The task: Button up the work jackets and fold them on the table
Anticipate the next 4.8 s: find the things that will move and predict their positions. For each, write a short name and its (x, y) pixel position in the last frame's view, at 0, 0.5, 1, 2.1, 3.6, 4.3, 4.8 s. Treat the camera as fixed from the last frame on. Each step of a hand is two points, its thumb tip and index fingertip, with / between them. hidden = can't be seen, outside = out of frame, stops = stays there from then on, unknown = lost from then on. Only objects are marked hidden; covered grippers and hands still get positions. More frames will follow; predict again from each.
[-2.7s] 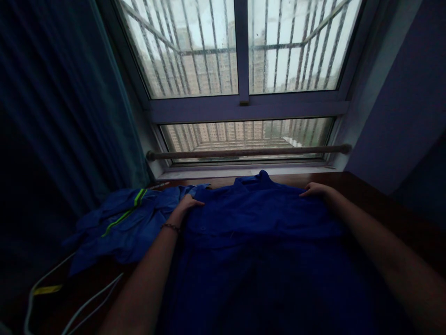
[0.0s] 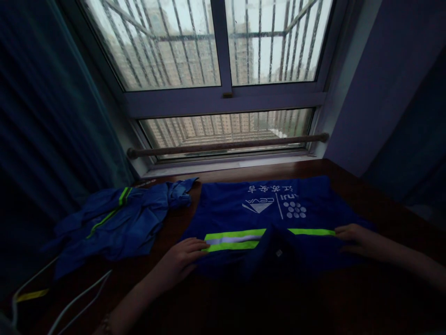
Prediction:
dark blue work jacket with white logos: (270, 226) (273, 238) (276, 242) (279, 224) hidden (364, 204) (349, 193)
left hand: (196, 261)/(212, 254) (189, 286)/(202, 262) (245, 301)/(249, 304) (258, 240)/(269, 231) (227, 214)/(225, 205) stops

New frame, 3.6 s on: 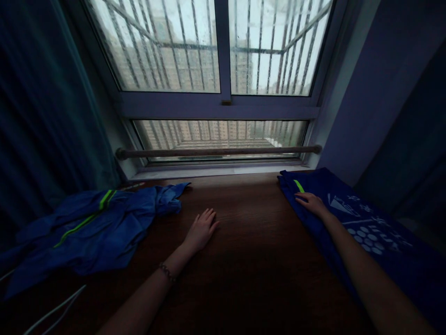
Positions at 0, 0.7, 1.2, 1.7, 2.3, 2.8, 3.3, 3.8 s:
dark blue work jacket with white logos: hidden (356, 216) (342, 205) (330, 196) (343, 223) stops
light blue work jacket with thin green stripe: (91, 228) (91, 228) (91, 228) (91, 228) (100, 234) (142, 232) (227, 261) (222, 258)
left hand: (218, 223)/(217, 213) (218, 222)/(217, 213) (218, 223)/(218, 214) (219, 224)/(218, 216) (176, 216)/(171, 209) (211, 225)/(210, 215) (214, 231)/(211, 216) (197, 219)/(199, 219)

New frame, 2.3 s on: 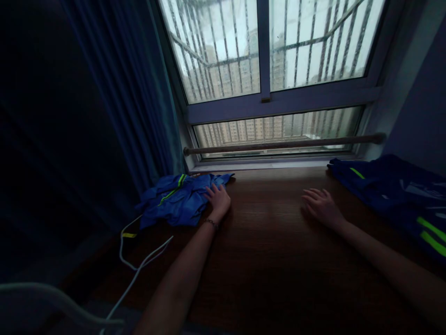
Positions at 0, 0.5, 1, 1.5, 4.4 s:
light blue work jacket with thin green stripe: (181, 198) (206, 199) (272, 233) (266, 232) (275, 237)
left hand: (226, 194)/(222, 189) (255, 203)/(253, 196) (258, 209)/(254, 197) (243, 198)/(243, 199) (258, 210)/(251, 193)
right hand: (307, 206)/(301, 199) (307, 204)/(300, 198) (300, 207)/(292, 201) (299, 219)/(301, 223) unknown

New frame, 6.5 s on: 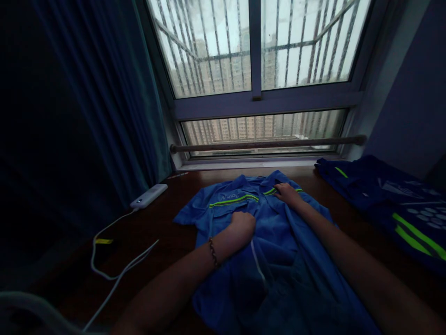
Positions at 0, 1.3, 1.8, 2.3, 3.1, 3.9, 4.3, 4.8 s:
left hand: (249, 225)/(250, 226) (262, 201)/(259, 199) (260, 200)/(257, 197) (266, 198)/(259, 197) (262, 198)/(257, 196) (258, 194)/(257, 195) (258, 194)/(253, 189) (259, 196)/(253, 189)
right hand: (275, 193)/(274, 188) (267, 202)/(266, 197) (264, 197)/(265, 196) (266, 190)/(265, 191) (263, 195)/(259, 193) (262, 195)/(259, 193) (262, 194)/(261, 193) (263, 193)/(262, 188)

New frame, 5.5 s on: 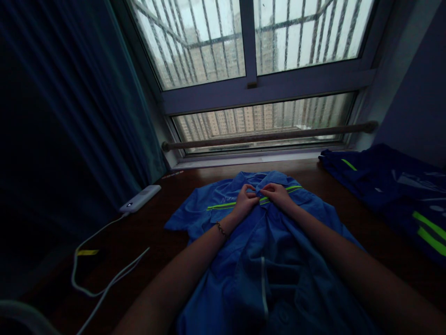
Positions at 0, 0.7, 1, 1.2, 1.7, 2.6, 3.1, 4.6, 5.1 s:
light blue work jacket with thin green stripe: (265, 247) (265, 240) (266, 232) (268, 231) (264, 235) (267, 237) stops
left hand: (261, 199)/(256, 190) (248, 189)/(247, 180) (252, 190)/(255, 176) (258, 190)/(259, 177) (262, 206)/(265, 201) (262, 226)/(254, 225) (273, 217)/(273, 226) (258, 204)/(256, 202) (257, 203)/(258, 197)
right hand: (261, 191)/(262, 191) (259, 201)/(263, 201) (257, 215)/(260, 204) (268, 206)/(265, 198) (268, 200)/(266, 199) (268, 192)/(268, 188) (262, 194)/(267, 194) (255, 209)/(258, 202) (262, 196)/(262, 199)

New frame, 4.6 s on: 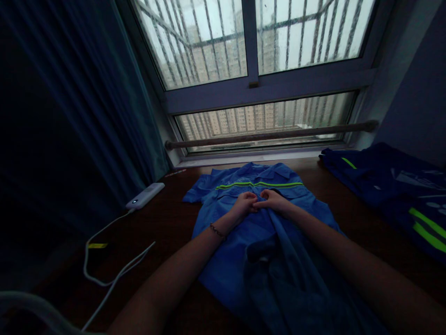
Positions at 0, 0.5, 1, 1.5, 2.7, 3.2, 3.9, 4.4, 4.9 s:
light blue work jacket with thin green stripe: (266, 233) (267, 234) (267, 234) (267, 234) (266, 235) (266, 235) (267, 234) (266, 227) (267, 224)
left hand: (260, 200)/(257, 198) (259, 199)/(260, 193) (259, 201)/(264, 197) (259, 199)/(255, 196) (258, 198)/(253, 196) (257, 200)/(251, 195) (260, 199)/(259, 197) (272, 222)/(262, 207) (261, 208)/(259, 192)
right hand: (257, 205)/(259, 199) (263, 193)/(263, 195) (267, 193)/(262, 195) (262, 192)/(259, 197) (259, 201)/(261, 201) (257, 200)/(260, 204) (264, 189)/(266, 200) (277, 183)/(278, 189) (255, 227)/(260, 223)

